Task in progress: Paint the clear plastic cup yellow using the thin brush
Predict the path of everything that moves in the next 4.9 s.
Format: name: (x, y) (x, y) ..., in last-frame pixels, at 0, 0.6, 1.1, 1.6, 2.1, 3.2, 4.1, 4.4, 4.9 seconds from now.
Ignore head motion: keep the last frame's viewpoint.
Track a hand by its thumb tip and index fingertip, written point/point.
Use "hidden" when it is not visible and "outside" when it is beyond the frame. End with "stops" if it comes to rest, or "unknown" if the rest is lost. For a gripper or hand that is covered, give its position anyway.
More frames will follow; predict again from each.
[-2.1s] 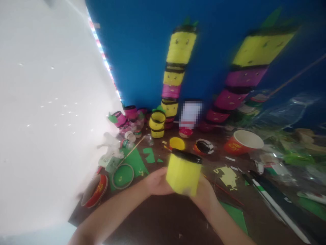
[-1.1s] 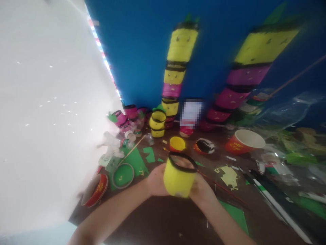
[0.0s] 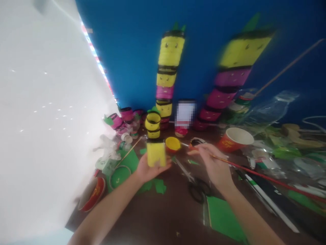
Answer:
thin red paintbrush: (244, 169) (220, 152) (210, 148) (220, 158) (193, 182) (193, 184) (192, 188) (188, 186) (189, 187)
left hand: (153, 150)/(165, 151) (146, 144)/(163, 148) (145, 144)/(164, 147) (144, 144)/(163, 146) (140, 145)/(158, 144) stops
right hand: (199, 148)/(195, 149) (186, 144)/(184, 147) (180, 145)/(180, 148) (190, 144)/(189, 146) (179, 168)/(176, 168) (180, 170)/(176, 175) (178, 174)/(174, 178) (176, 172)/(171, 173) (177, 173)/(171, 173)

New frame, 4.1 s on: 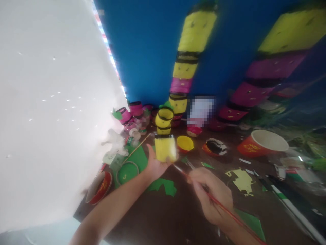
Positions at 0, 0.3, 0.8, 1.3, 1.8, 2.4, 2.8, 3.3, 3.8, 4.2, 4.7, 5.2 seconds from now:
thin red paintbrush: (213, 199) (208, 196) (209, 197) (213, 204) (205, 199) (207, 202) (205, 199) (205, 196) (205, 196) (207, 197) (212, 199) (209, 202)
right hand: (195, 179)/(190, 183) (193, 177)/(186, 177) (193, 178)/(187, 177) (197, 184)/(188, 185) (194, 182)/(186, 178) (193, 183)/(185, 181) (192, 181)/(184, 177) (192, 176)/(184, 172) (193, 178)/(186, 172) (194, 176)/(187, 170) (199, 180)/(190, 174) (197, 182)/(187, 178)

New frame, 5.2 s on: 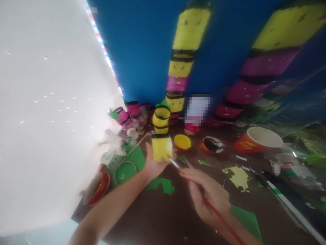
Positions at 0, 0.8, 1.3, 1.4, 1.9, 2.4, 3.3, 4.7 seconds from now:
thin red paintbrush: (205, 200) (200, 204) (194, 199) stops
right hand: (193, 180)/(183, 176) (187, 184)/(178, 181) (186, 185)/(179, 178) (185, 184)/(177, 176) (185, 185)/(177, 179) (184, 185)/(176, 178) (180, 182)/(173, 177) (183, 184)/(177, 183)

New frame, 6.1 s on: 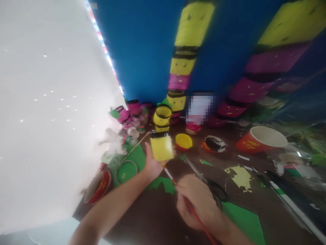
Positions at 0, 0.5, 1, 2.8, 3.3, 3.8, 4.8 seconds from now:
yellow-painted plastic cup with black rim: (162, 146) (163, 148) (162, 147) (166, 164) (173, 181) (174, 177) (190, 154)
thin red paintbrush: (190, 206) (185, 205) (187, 205) (219, 188) (216, 201) (217, 203) (228, 196)
left hand: (146, 142)/(168, 141) (147, 143)/(165, 141) (147, 143)/(166, 140) (165, 150)/(183, 160) unknown
right hand: (179, 190)/(173, 190) (177, 191)/(174, 196) (179, 191)/(174, 193) (196, 168)/(199, 155) (180, 197)/(184, 163) (183, 188)/(184, 166) (197, 164)/(205, 154)

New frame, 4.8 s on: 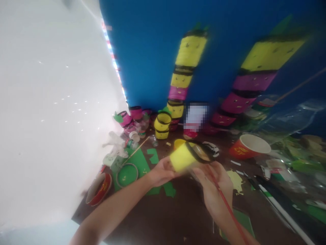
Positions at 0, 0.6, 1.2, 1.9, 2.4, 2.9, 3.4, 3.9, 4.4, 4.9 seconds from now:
yellow-painted plastic cup with black rim: (188, 157) (183, 154) (169, 141) (171, 143) (171, 142) (171, 142) stops
thin red paintbrush: (221, 194) (218, 191) (246, 164) (226, 155) (220, 152) (232, 147) (245, 153) (218, 178) (204, 180) (200, 180)
left hand: (176, 176)/(184, 156) (174, 171)/(179, 153) (166, 155)/(167, 148) (168, 155)/(171, 148) (167, 154)/(171, 148) (166, 154)/(172, 149) (166, 154)/(170, 148) (168, 154)/(169, 147) (173, 157)/(170, 144) (174, 159)/(170, 144)
right hand: (194, 165)/(201, 157) (197, 166)/(205, 157) (198, 150)/(193, 150) (194, 148)/(192, 152) (194, 149)/(192, 154) (195, 146)/(193, 152) (208, 141)/(202, 143) (202, 160)/(199, 156) (192, 164)/(187, 160) (190, 164)/(184, 160)

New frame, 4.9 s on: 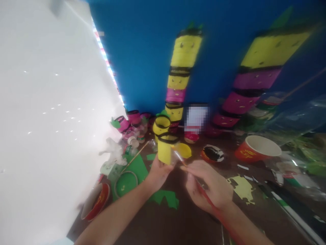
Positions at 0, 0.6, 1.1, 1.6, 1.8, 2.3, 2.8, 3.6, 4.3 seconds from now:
thin red paintbrush: (204, 193) (207, 194) (210, 196) (210, 196) (208, 195) (210, 197) (211, 198) (211, 197) (206, 195)
right hand: (191, 174)/(184, 170) (194, 174)/(189, 171) (196, 173)/(191, 172) (196, 174)/(191, 172) (195, 174)/(190, 172) (197, 175)/(192, 176) (197, 175)/(192, 175) (197, 174)/(193, 174) (195, 174)/(190, 173)

